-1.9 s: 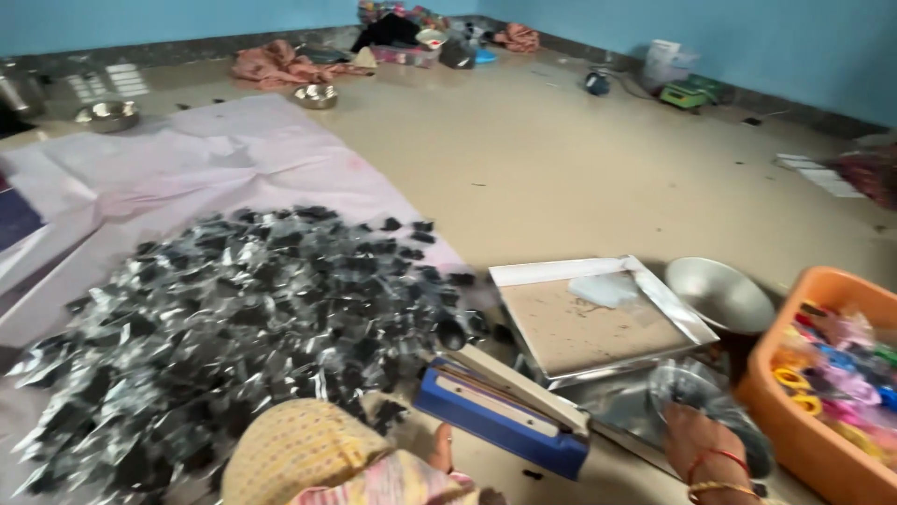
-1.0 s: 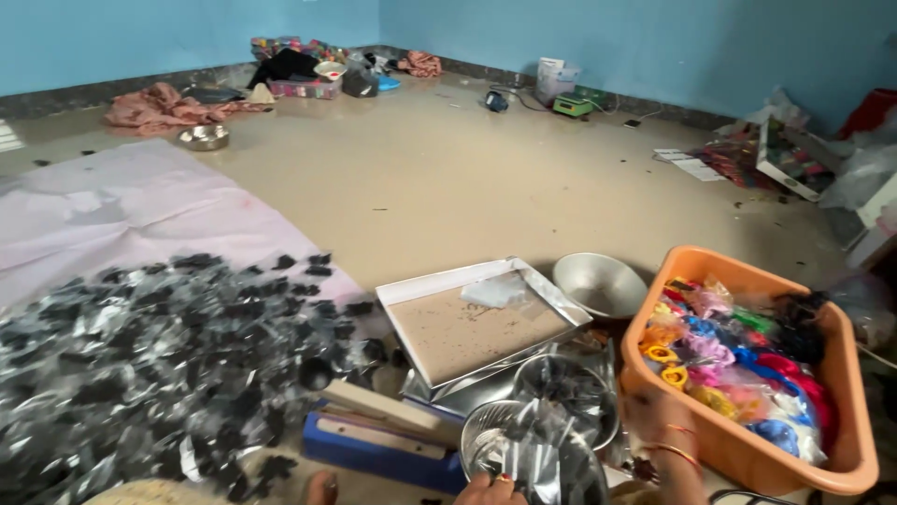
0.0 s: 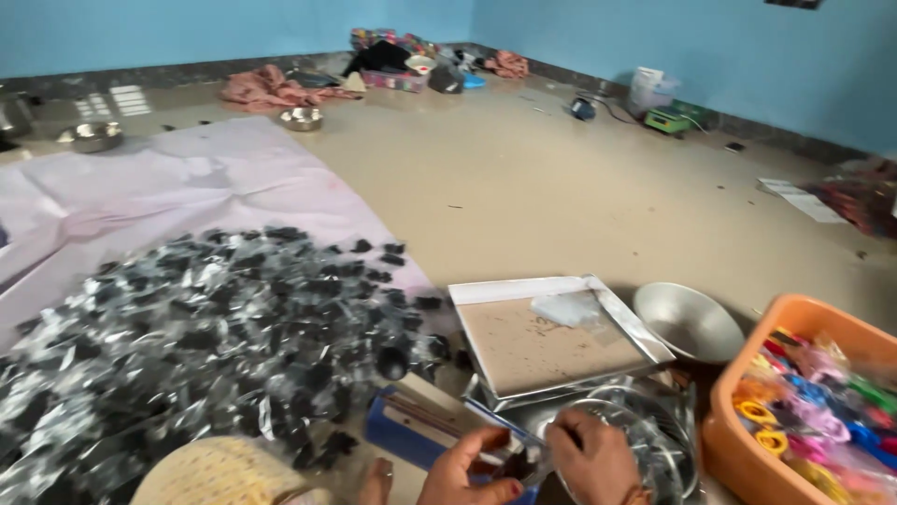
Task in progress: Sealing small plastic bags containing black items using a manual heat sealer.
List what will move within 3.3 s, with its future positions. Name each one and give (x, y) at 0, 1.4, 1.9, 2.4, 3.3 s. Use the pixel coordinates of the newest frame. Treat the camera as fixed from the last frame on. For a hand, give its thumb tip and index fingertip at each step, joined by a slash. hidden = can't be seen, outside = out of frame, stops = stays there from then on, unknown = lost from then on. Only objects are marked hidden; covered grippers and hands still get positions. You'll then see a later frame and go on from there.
small clear bag of black items: (516, 452) (432, 474) (424, 464) (436, 450) (429, 443)
left hand: (516, 487)/(495, 421) (422, 488)/(427, 483) (410, 440)/(413, 442) (426, 449)/(426, 453) (429, 423)/(428, 441)
right hand: (554, 428)/(557, 427) (469, 455)/(466, 460) (452, 462)/(451, 465) (463, 460)/(463, 463) (359, 337)/(379, 358)

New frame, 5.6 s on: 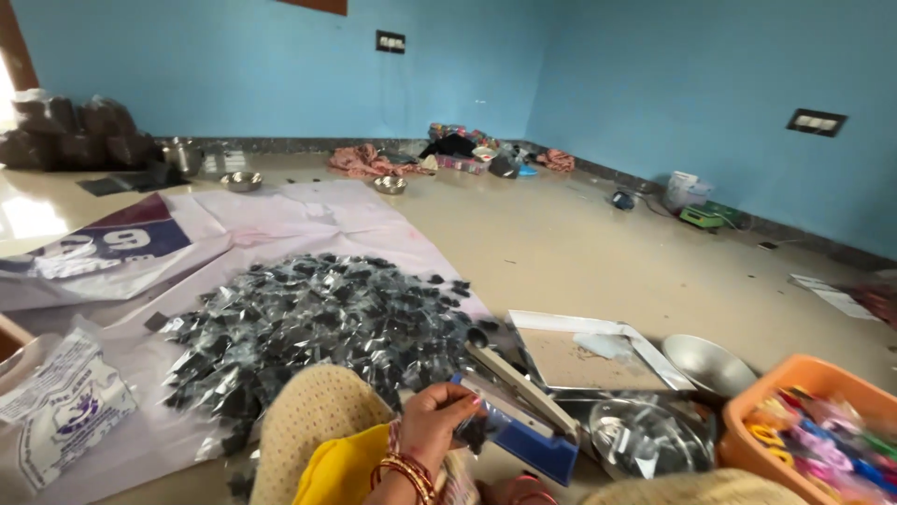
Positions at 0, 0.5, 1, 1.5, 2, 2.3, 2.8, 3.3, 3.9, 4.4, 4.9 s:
blue manual heat sealer: (516, 418) (516, 418) (516, 418) (516, 418) (516, 418) (516, 418) (503, 387) (517, 351) stops
small clear bag of black items: (476, 424) (511, 411) (498, 393) (458, 379) hidden hidden hidden hidden hidden hidden hidden
small clear bag of black items: hidden hidden hidden hidden hidden (539, 409) (494, 429) (515, 403) (524, 401) stops
left hand: (475, 403)/(477, 404) (512, 384)/(514, 385) (492, 366)/(493, 370) (459, 365)/(460, 364) (488, 390)/(476, 384) (515, 405)/(513, 399) (481, 429)/(480, 436) (502, 403)/(506, 410) (507, 398)/(511, 401) (498, 387)/(510, 397) (499, 381)/(509, 392)

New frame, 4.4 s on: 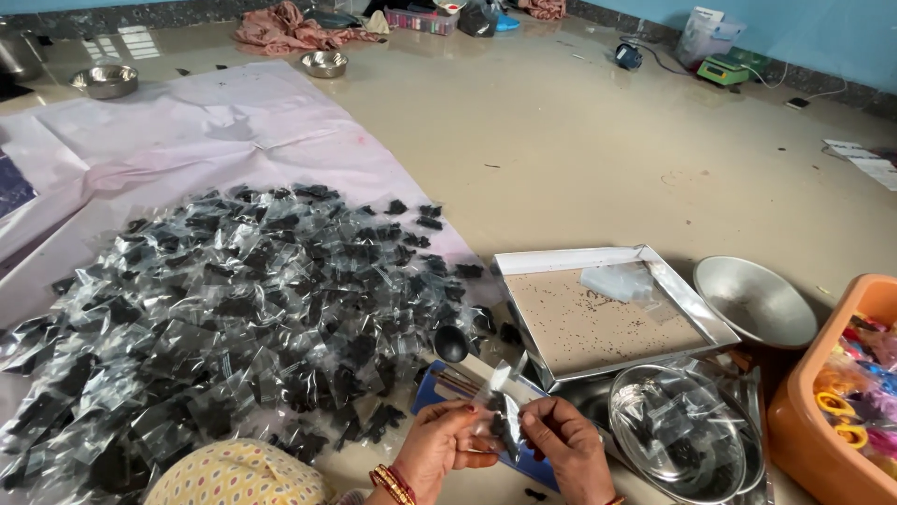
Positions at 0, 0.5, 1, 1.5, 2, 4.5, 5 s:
small clear bag of black items: (505, 417) (500, 415) (494, 421) (465, 421) (461, 439) hidden hidden
left hand: (469, 406)/(487, 414) (471, 400)/(485, 412) (490, 427)/(493, 410) (447, 406)/(464, 413) (435, 432)/(449, 430) unknown
right hand: (529, 417)/(526, 420) (528, 414)/(524, 420) (525, 416)/(522, 420) (518, 485)/(521, 470) (585, 449)/(582, 440) outside outside

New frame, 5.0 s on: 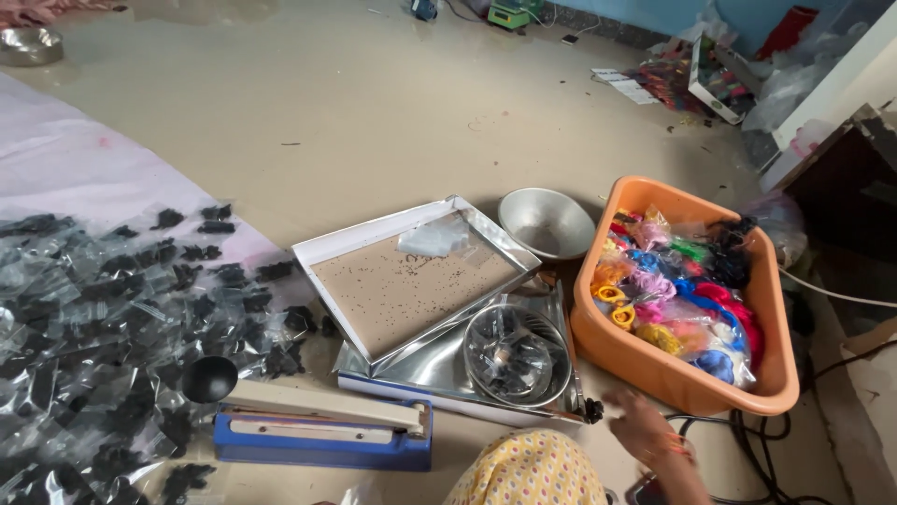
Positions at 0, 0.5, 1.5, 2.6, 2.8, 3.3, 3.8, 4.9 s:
clump of small black items: (593, 411) (541, 411) (351, 496) outside (339, 500) outside outside outside
right hand: (608, 431)/(599, 403) (551, 422)/(542, 386) outside/(362, 481) outside/(370, 481) (361, 491)/(349, 479) outside/(342, 484) (356, 487)/(356, 484) (359, 464)/(355, 462)

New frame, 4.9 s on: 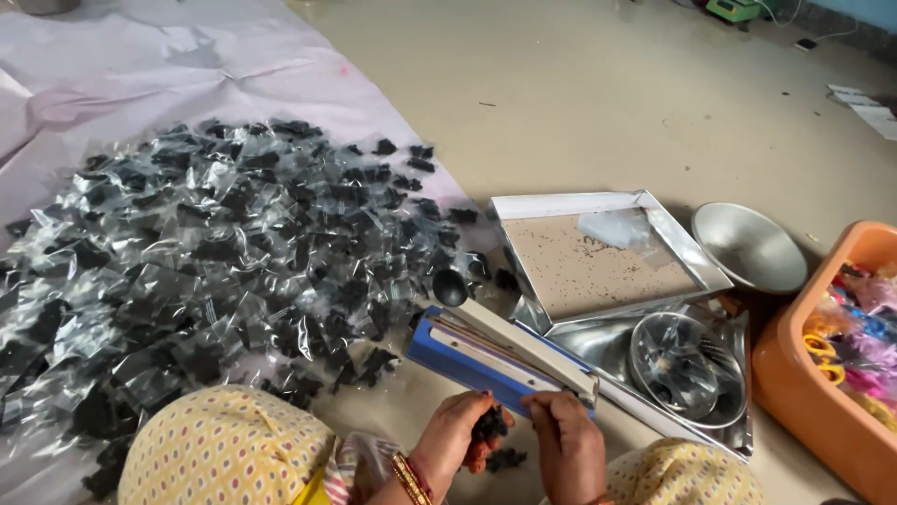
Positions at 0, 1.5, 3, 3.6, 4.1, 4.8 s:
clump of small black items: (489, 425) (490, 410) (496, 418) (490, 419) (502, 422) (510, 417)
left hand: (484, 391)/(501, 422) (499, 417)/(495, 393) (496, 414)/(497, 416) (503, 422)/(496, 411) (512, 422)/(506, 413) (502, 414)/(504, 411)
right hand: (536, 405)/(530, 402) (521, 420)/(523, 412) (514, 424)/(511, 416) (514, 431)/(509, 428) (517, 420)/(527, 409) (510, 427)/(510, 409)

